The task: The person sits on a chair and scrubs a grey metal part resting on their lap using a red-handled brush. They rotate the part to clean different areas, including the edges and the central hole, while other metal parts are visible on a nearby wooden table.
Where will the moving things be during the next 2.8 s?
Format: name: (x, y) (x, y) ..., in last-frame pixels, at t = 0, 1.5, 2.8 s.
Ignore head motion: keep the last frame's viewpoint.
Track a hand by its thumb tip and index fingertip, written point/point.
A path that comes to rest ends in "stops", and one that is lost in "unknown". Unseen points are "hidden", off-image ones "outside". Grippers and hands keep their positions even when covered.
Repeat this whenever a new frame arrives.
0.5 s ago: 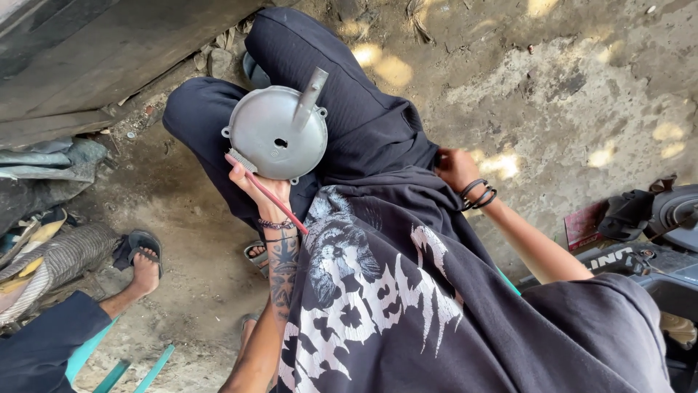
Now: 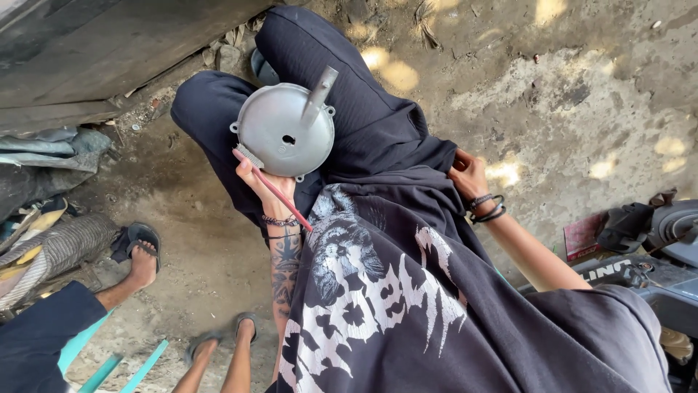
grey round metal part with spout: (286, 129) (289, 140) (303, 127)
red-handled brush: (273, 189) (289, 196) (292, 173)
left hand: (237, 163)/(249, 131) (249, 167)/(249, 140) (254, 143)/(283, 124)
right hand: (433, 160)/(440, 147) outside (307, 170)/(297, 169)

